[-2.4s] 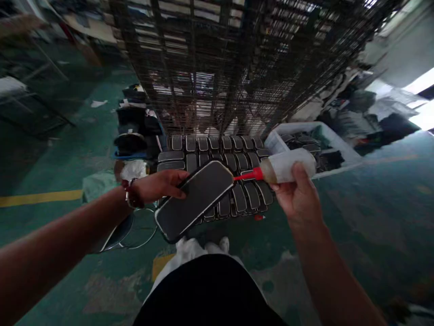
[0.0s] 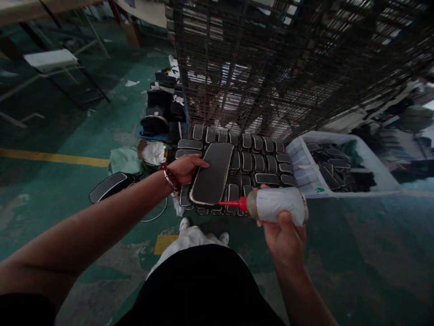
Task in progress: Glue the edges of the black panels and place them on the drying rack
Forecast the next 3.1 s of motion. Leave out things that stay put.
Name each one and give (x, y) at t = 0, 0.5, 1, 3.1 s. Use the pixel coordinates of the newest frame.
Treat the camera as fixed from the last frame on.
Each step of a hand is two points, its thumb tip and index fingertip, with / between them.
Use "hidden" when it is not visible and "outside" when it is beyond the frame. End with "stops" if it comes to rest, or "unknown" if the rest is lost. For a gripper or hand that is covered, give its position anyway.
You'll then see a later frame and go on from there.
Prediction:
glue bottle with red nozzle: (274, 206) (275, 171) (260, 178) (309, 239)
black panel with white edging: (213, 174) (222, 182) (218, 180) (243, 176)
left hand: (211, 167)/(212, 158) (218, 179)/(221, 169) (212, 178)/(220, 166) (240, 173)/(242, 173)
right hand: (280, 211)/(285, 191) (288, 167)/(283, 166) (265, 178)/(268, 167) (312, 239)/(308, 237)

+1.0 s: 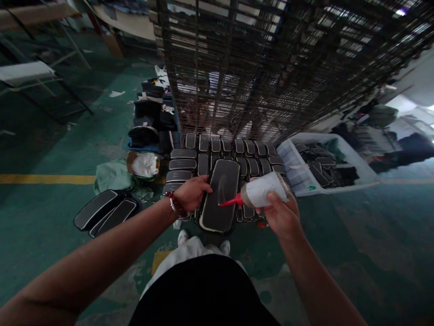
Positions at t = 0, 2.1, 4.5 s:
glue bottle with red nozzle: (263, 191) (309, 239) (223, 195)
black panel with white edging: (221, 196) (239, 182) (237, 182)
left hand: (215, 194)/(221, 180) (236, 179)/(238, 179) (125, 223)/(117, 212)
right hand: (269, 192)/(269, 178) (312, 239)/(308, 237) (224, 194)/(223, 192)

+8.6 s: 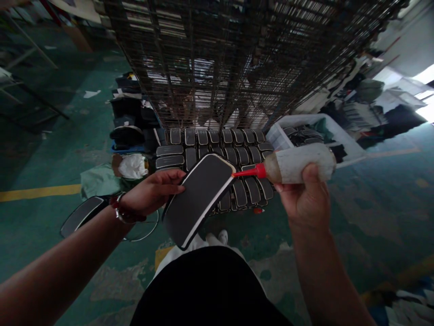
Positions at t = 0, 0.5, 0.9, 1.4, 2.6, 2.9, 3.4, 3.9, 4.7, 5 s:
glue bottle with red nozzle: (296, 166) (282, 178) (270, 198) (263, 215) (267, 209) (270, 197) (249, 189) (370, 144) (230, 199) (241, 199)
black panel with white edging: (199, 199) (197, 204) (192, 208) (191, 200) (197, 179) (197, 179) (189, 174) (188, 178) (207, 180) (214, 181)
left hand: (185, 189)/(189, 180) (186, 191)/(189, 181) (186, 190)/(189, 183) (183, 185)/(183, 178) (181, 180)/(181, 170) (180, 180)/(179, 171) (177, 179)/(172, 174) (184, 185)/(180, 183) unknown
right hand: (312, 164)/(301, 159) (296, 179)/(286, 166) (281, 203)/(275, 178) (275, 227)/(268, 193) (271, 223)/(280, 190) (275, 205)/(281, 179) (264, 183)/(249, 177) (406, 154)/(378, 130) (242, 195)/(237, 189) (251, 192)/(240, 185)

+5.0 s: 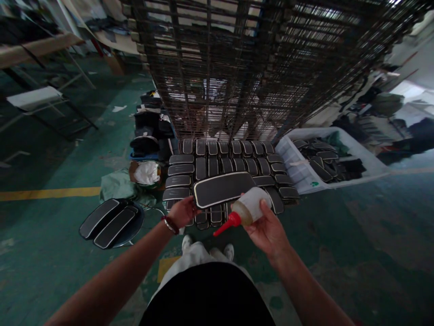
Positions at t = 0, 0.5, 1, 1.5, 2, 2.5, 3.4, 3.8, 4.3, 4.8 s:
glue bottle with red nozzle: (250, 207) (242, 208) (314, 174) (307, 181) (306, 186) (306, 190) (296, 198) (285, 204) (274, 214) (271, 224)
black panel with white edging: (224, 189) (215, 194) (212, 204) (211, 207) (213, 206) (213, 205) (214, 208) (213, 208) (211, 205) (207, 193)
left hand: (198, 196)/(202, 196) (208, 193)/(216, 186) (195, 205)/(214, 187) (194, 209)/(212, 195) (201, 206)/(215, 193) (201, 201)/(216, 185) (206, 205)/(218, 194) (207, 202)/(218, 192) (207, 197)/(217, 190) (201, 188)/(208, 180)
right hand: (260, 201)/(249, 195) (249, 198)/(241, 191) (333, 172)/(321, 164) (323, 180)/(310, 177) (322, 184)/(317, 177) (321, 189)/(318, 183) (310, 196)/(304, 191) (295, 204)/(293, 190) (281, 222)/(282, 197) (277, 234)/(277, 203)

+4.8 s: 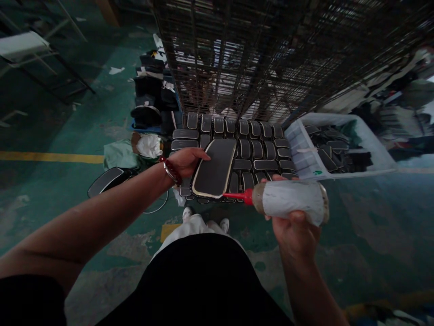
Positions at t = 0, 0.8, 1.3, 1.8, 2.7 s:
glue bottle with red nozzle: (288, 201) (318, 161) (330, 155) (286, 178) (296, 179)
black panel with white edging: (215, 168) (221, 178) (218, 186) (220, 183) (232, 183)
left hand: (210, 161)/(217, 154) (210, 181)/(220, 168) (204, 187)/(220, 176) (212, 183)/(222, 171) (221, 186)/(237, 168)
right hand: (296, 211)/(296, 181) (347, 154)/(330, 152) (351, 150)/(340, 144) (318, 167)/(302, 162) (302, 187)/(311, 165)

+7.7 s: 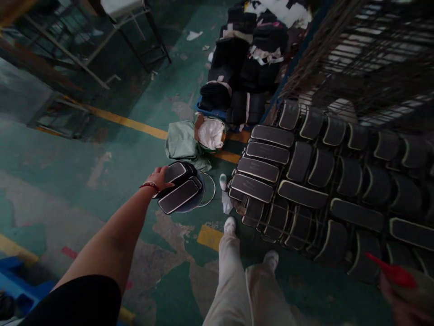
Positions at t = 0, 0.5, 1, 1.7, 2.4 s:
black panel with white edging: (171, 175) (212, 215) outside hidden hidden

